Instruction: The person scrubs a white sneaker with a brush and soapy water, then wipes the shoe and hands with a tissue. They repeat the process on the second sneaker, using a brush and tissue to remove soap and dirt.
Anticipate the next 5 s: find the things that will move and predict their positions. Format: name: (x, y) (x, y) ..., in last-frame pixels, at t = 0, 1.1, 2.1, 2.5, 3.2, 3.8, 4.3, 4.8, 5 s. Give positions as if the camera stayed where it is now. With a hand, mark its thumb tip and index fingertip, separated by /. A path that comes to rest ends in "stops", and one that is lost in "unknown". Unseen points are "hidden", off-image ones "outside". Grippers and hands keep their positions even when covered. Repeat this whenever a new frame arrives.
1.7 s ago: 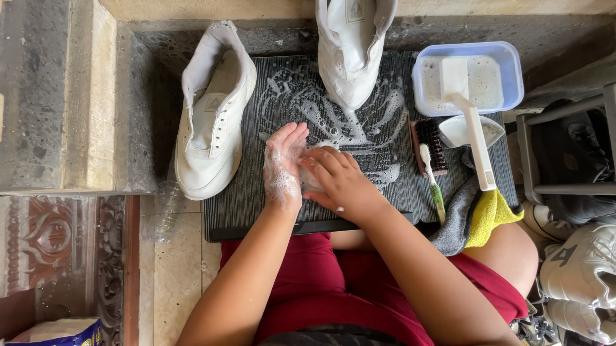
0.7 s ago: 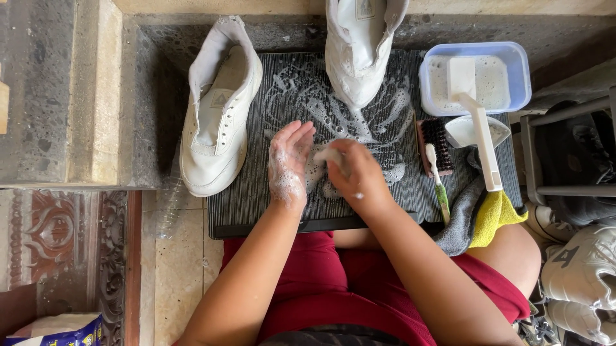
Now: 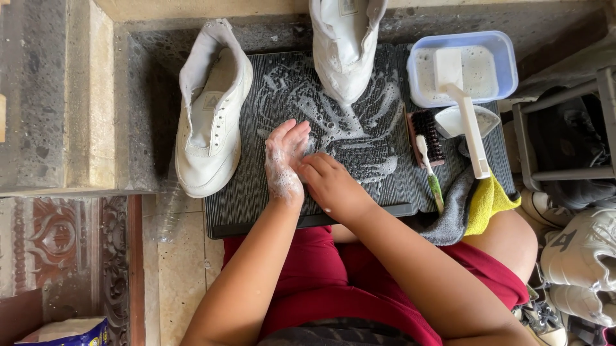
blue and yellow tissue pack: (67, 334) (67, 334) (67, 334) (67, 334) outside outside (103, 327) stops
left hand: (265, 139)/(293, 121) outside (569, 170)/(558, 173) (537, 115)/(531, 93) outside outside outside outside outside
right hand: (305, 179)/(300, 170) outside (550, 192)/(543, 184) (476, 150)/(489, 147) (113, 328)/(78, 337) (160, 333)/(79, 341) outside (96, 324)/(54, 329) (119, 303)/(85, 304)

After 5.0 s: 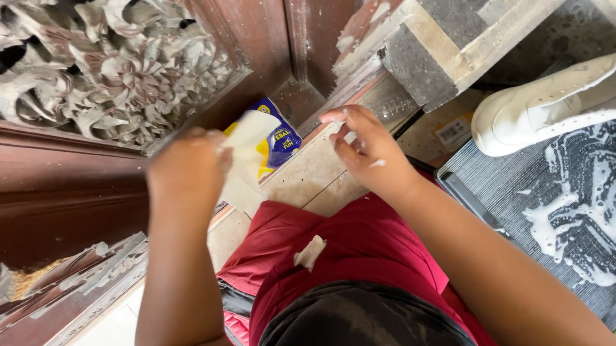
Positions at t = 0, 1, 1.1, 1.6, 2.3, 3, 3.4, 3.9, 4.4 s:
white tissue: (241, 173) (575, 238) (558, 240) (588, 237) (539, 212) (591, 221) (564, 244) (562, 202) (527, 190)
left hand: (229, 158)/(219, 150) (571, 242)/(580, 216) (557, 234)/(581, 219) (516, 229)/(535, 214) (555, 221)/(546, 180) outside/(614, 215) (589, 214)/(580, 176) (570, 187)/(596, 161) outside
right hand: (337, 141)/(326, 118) (563, 242)/(595, 239) (552, 252)/(585, 244) (575, 251)/(599, 233) (486, 201)/(529, 169) (547, 239)/(594, 213) (569, 235)/outside (514, 195)/(562, 178) (584, 199)/(594, 173)

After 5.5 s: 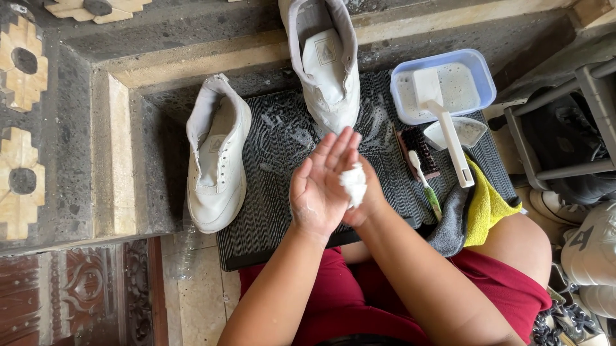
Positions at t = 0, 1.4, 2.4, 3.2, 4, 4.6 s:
white tissue: (353, 184) (317, 197) (315, 176) (289, 175) (264, 134) (281, 206)
left hand: (309, 158)/(332, 133) (281, 122)/(270, 103) (336, 148)/(325, 137) (240, 174)/(281, 158) (240, 175)/(256, 155) (224, 187)/(204, 155)
right hand: (370, 138)/(349, 131) (302, 207)/(317, 165) (357, 145)/(340, 107) (294, 186)/(291, 163) (276, 137)/(262, 132) (292, 209)/(277, 207)

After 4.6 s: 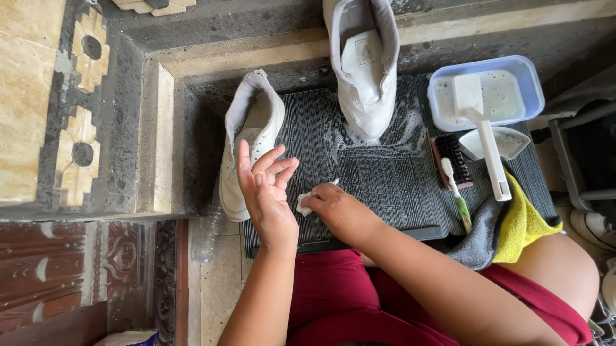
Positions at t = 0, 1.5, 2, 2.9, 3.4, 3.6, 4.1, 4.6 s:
white tissue: (307, 202) (399, 89) (388, 116) (343, 125) (350, 153) (353, 106) (362, 124) (372, 142)
white laceless sneaker: (365, 63) (339, 77) (306, 55) (284, 50) (283, 52) (274, 59) (285, 62) (318, 62)
left hand: (258, 177)/(241, 145) (301, 117)/(288, 100) (270, 99)/(247, 88) (251, 99)/(226, 92) (248, 108)/(224, 99) (242, 120)/(220, 111) (252, 112)/(229, 108) (283, 102)/(261, 92)
right hand: (317, 205)/(302, 201) (411, 103)/(402, 90) (401, 130)/(400, 120) (359, 130)/(345, 123) (361, 146)/(347, 144) (362, 100)/(351, 93) (343, 132)/(334, 128) (390, 139)/(373, 137)

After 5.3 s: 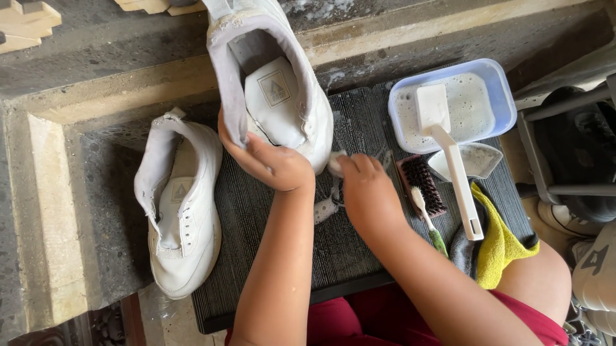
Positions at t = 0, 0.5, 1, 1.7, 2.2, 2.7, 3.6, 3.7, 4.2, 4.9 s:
white tissue: (337, 163) (316, 197) (305, 213) (298, 219) (288, 225) (304, 222) (372, 140) (372, 147) (336, 164) (289, 188)
white laceless sneaker: (276, 88) (280, 91) (281, 101) stops
left hand: (246, 139)/(214, 118) (269, 150)/(232, 103) (260, 176)/(236, 136) (260, 209)/(262, 182) (260, 217)/(265, 197) (277, 222)/(281, 203) (308, 204)/(318, 187) (305, 203)/(315, 187) (294, 206)/(305, 188) (256, 210)/(262, 194)
right hand: (353, 174)/(341, 165) (324, 208)/(319, 189) (312, 223)/(303, 199) (301, 216)/(298, 207) (291, 214)/(274, 223) (303, 246)/(295, 218) (387, 155)/(372, 144) (377, 160)/(373, 154) (333, 249)/(324, 230) (310, 190)/(291, 179)

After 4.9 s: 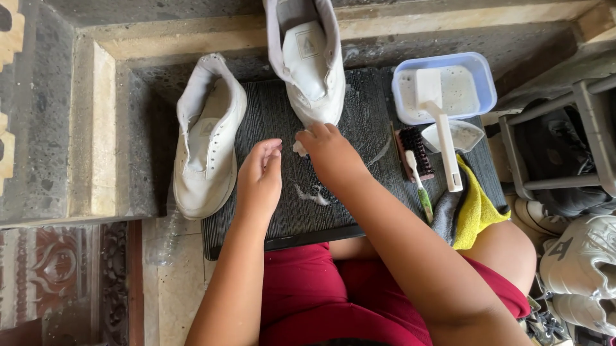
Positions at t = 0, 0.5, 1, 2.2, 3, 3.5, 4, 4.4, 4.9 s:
white tissue: (300, 147) (315, 210) (287, 192) (307, 141) (321, 186) (325, 140) (320, 183) (313, 206) (360, 145)
left hand: (274, 149)/(280, 141) (284, 155)/(289, 148) (261, 157)/(266, 146) (300, 154)/(295, 138) (311, 180)/(318, 171) (291, 160)/(295, 145) (294, 156)/(299, 144) (300, 159)/(305, 148) (311, 160)/(319, 151)
right hand: (318, 152)/(303, 139) (328, 206)/(311, 203) (300, 183)/(283, 183) (321, 156)/(313, 142) (332, 194)/(325, 186) (339, 143)/(333, 135) (332, 182)/(324, 178) (322, 212)/(316, 200) (378, 158)/(370, 142)

